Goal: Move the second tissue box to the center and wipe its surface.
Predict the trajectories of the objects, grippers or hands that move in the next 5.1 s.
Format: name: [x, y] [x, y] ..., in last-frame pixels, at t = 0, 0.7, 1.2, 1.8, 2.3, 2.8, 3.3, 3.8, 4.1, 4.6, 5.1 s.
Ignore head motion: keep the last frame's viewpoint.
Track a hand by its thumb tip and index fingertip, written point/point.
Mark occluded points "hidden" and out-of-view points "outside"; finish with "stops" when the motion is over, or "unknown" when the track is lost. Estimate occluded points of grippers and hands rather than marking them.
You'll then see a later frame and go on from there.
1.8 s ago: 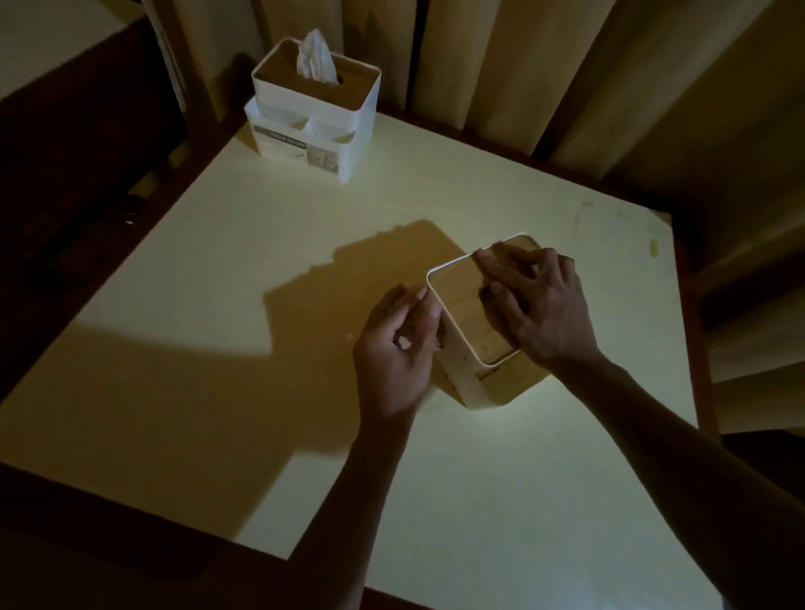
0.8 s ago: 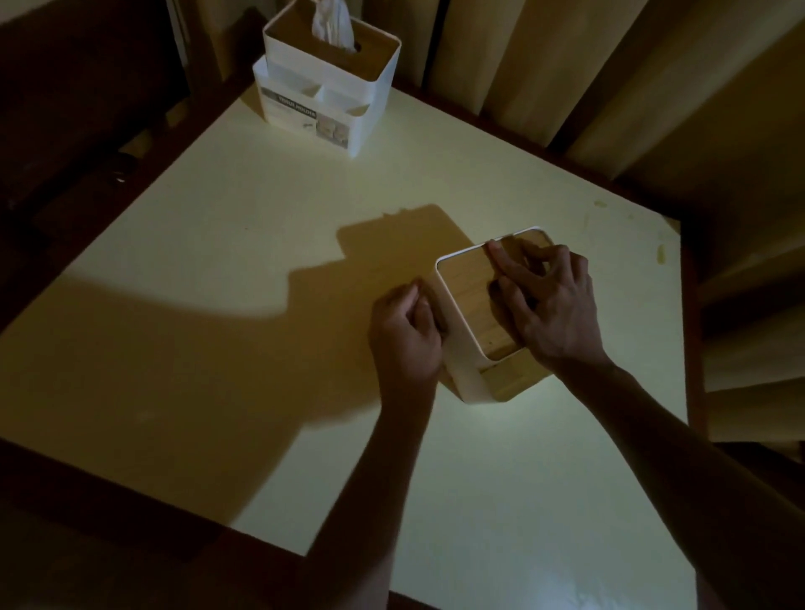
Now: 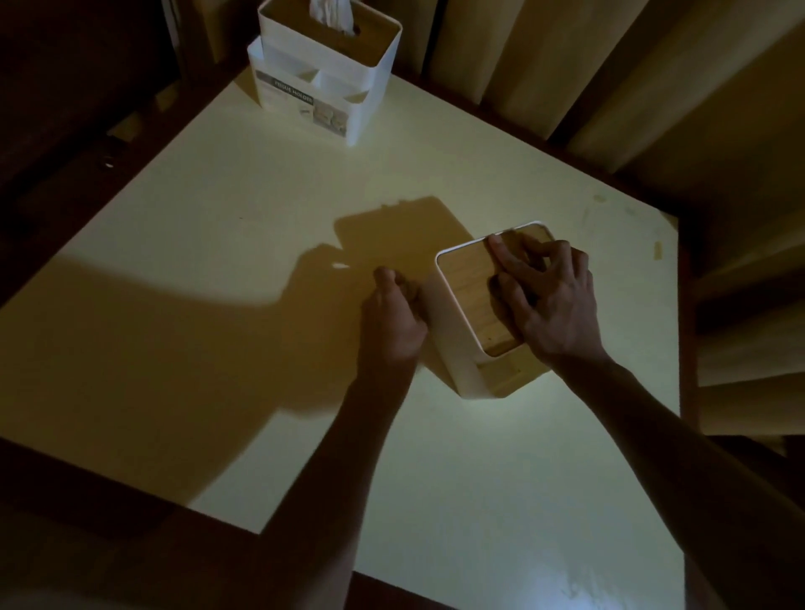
white tissue box with wooden lid: [498, 311] [498, 313] [510, 311] [509, 324] [517, 325] [524, 324] [527, 322] stops
crumpled brown cloth: [410, 298] [420, 340] [387, 312] [379, 316] [384, 322] [421, 320] [450, 289] [454, 282] [460, 269] [478, 356] [465, 345]
left hand: [403, 297]/[395, 271] [419, 335]/[426, 334] [391, 305]/[392, 290] [389, 313]/[370, 281] [389, 316]/[376, 294] [435, 313]/[413, 274] [461, 270]/[454, 254] [463, 291]/[463, 251] [467, 269]/[472, 243] [480, 353]/[487, 321] [464, 351]/[466, 334]
right hand: [504, 271]/[498, 232] [502, 271]/[496, 234] [485, 253]/[490, 233] [508, 283]/[496, 253] [488, 282]/[531, 245] [508, 329]/[511, 264] [508, 326]/[513, 262] [511, 324]/[516, 258] stops

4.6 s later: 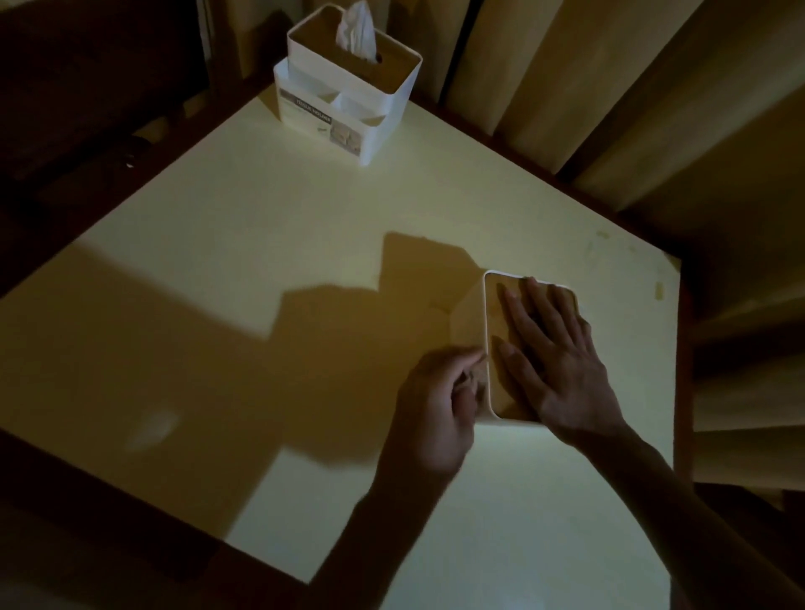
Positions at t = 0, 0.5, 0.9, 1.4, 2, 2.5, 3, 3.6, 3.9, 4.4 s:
white tissue box with wooden lid: [522, 346] [521, 347] [516, 345] [516, 346] [514, 347] [510, 355] [508, 359] [522, 341] [528, 339] [527, 335]
crumpled brown cloth: [469, 381] [458, 368] [450, 348] [450, 364] [387, 365] [365, 354] [379, 341] [414, 346] [437, 314] [455, 299]
left hand: [471, 378]/[480, 346] [457, 375]/[460, 357] [453, 341]/[451, 330] [449, 359]/[443, 350] [400, 347]/[392, 338] [389, 367]/[373, 322] [396, 337]/[384, 309] [420, 341]/[412, 309] [454, 308]/[438, 281] [476, 293]/[474, 276]
right hand: [509, 342]/[512, 288] [508, 347]/[512, 290] [506, 343]/[511, 284] [508, 343]/[514, 288] [508, 311]/[509, 277] [486, 330]/[505, 281] [510, 343]/[537, 307] [528, 348]/[532, 299] [534, 333]/[531, 298] [535, 330]/[529, 299]

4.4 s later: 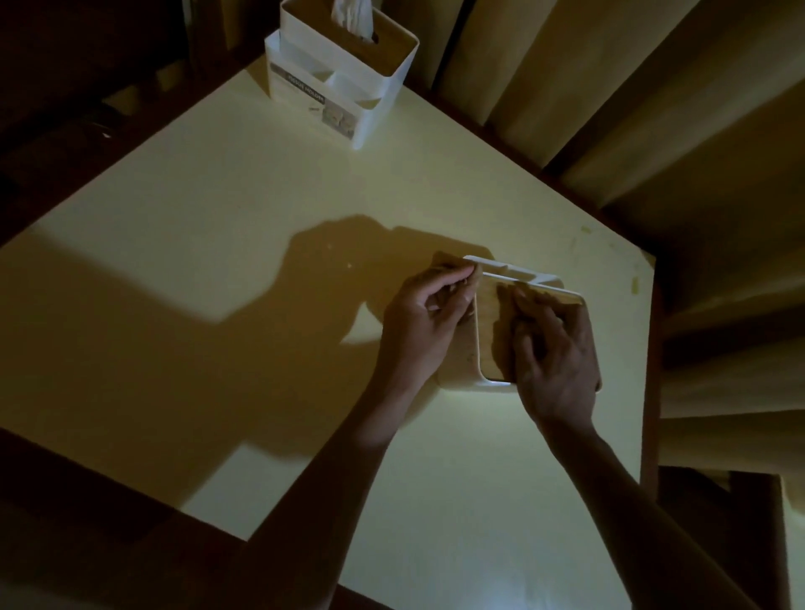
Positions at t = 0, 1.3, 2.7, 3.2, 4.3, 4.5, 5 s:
white tissue box with wooden lid: [518, 326] [517, 323] [514, 324] [501, 321] [491, 353] [495, 356] [498, 356]
crumpled brown cloth: [450, 288] [452, 365] [392, 355] [364, 344] [363, 347] [374, 351] [372, 331]
left hand: [472, 283]/[470, 266] [458, 370]/[459, 359] [385, 340]/[392, 308] [352, 330]/[351, 295] [342, 331]/[338, 312] [378, 339]/[365, 313] [388, 352]/[369, 311]
right hand: [526, 321]/[521, 291] [527, 319]/[524, 287] [501, 300]/[514, 285] [468, 319]/[496, 281] [525, 322]/[519, 285] [508, 315]/[512, 283] [504, 318]/[509, 286]

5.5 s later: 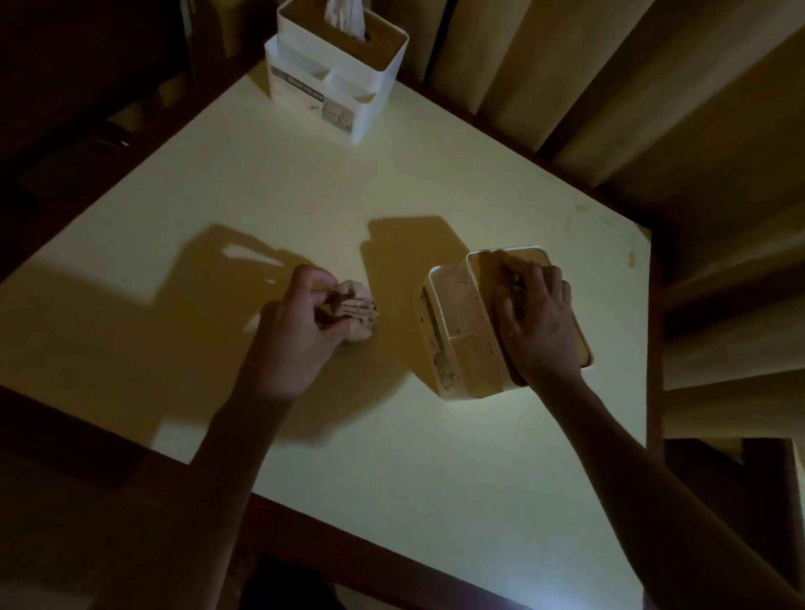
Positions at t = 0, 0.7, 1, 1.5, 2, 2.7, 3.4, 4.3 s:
crumpled brown cloth: [350, 311] [365, 322] [369, 317] [378, 310] [377, 312] [396, 307] [413, 293] [426, 286]
left hand: [355, 321]/[333, 282] [376, 327]/[373, 318] [377, 330]/[353, 302] [375, 322]/[371, 294] [390, 327]/[383, 298] [404, 317]/[389, 282] [424, 299]/[412, 272] [428, 276]/[432, 254]

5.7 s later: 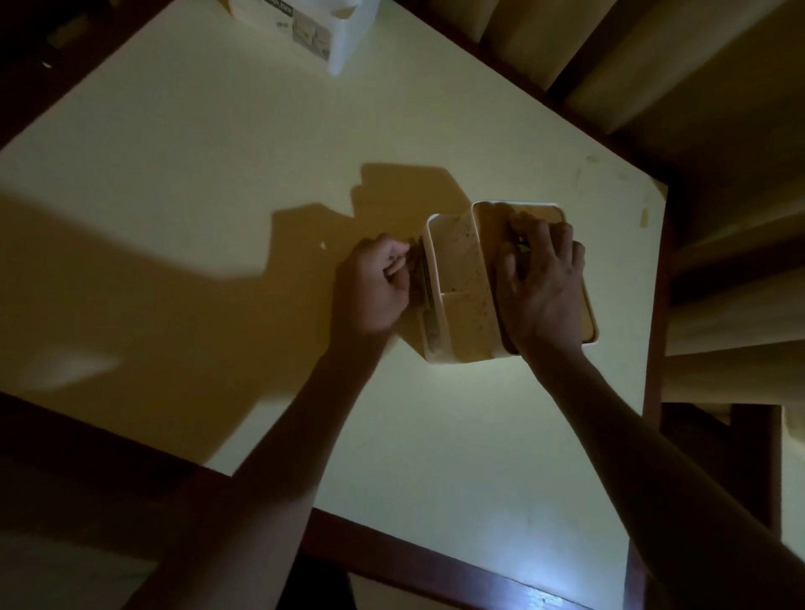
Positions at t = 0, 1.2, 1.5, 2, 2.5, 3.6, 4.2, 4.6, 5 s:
crumpled brown cloth: [410, 267] [455, 221] [453, 223] [456, 226] [466, 234] [462, 293] [475, 306] [471, 317] [479, 353]
left hand: [404, 261]/[410, 253] [471, 214]/[471, 198] [473, 216]/[464, 187] [457, 235]/[462, 203] [466, 250]/[466, 226] [467, 311]/[456, 279] [473, 316]/[465, 295] [465, 327]/[471, 306] [476, 352]/[481, 346]
right hand: [509, 244]/[517, 220] [510, 247]/[516, 222] [508, 246]/[515, 220] [511, 246]/[519, 224] [532, 249]/[521, 221] stops

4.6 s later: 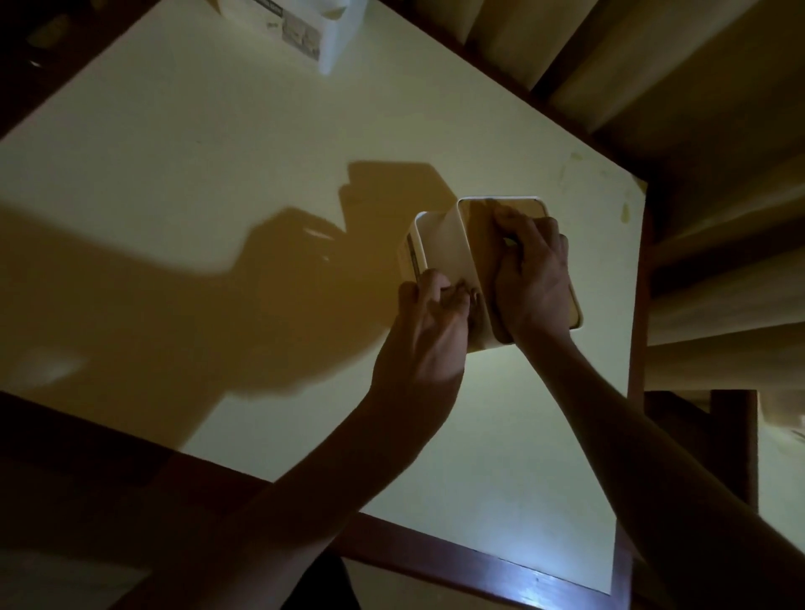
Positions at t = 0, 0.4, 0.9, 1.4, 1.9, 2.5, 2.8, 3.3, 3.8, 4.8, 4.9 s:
white tissue box with wooden lid: [491, 274] [490, 275] [489, 273] [492, 276] [492, 278] [521, 272] [521, 274] [540, 285] [567, 246] [556, 243] [555, 244]
crumpled brown cloth: [464, 307] [473, 341] [457, 290] [382, 245] [336, 264] [329, 265] [329, 265] [329, 265] [329, 265] [349, 273] [350, 274]
left hand: [458, 318]/[463, 298] [469, 342]/[474, 336] [467, 295]/[454, 293] [369, 240]/[351, 236] [352, 257]/[343, 259] [426, 295]/[421, 232] [442, 320]/[430, 261] [483, 279]/[442, 242] [480, 190]/[468, 186] [373, 289]/[355, 266] [374, 301]/[347, 262]
right hand: [521, 242]/[503, 211] [522, 245]/[504, 211] [520, 242]/[503, 210] [527, 242]/[506, 210] [458, 257]/[496, 219] [534, 311]/[592, 265] [508, 371]/[544, 327] [540, 391]/[608, 327] [595, 285]/[622, 244] [602, 249]/[611, 231] [600, 249]/[607, 234]

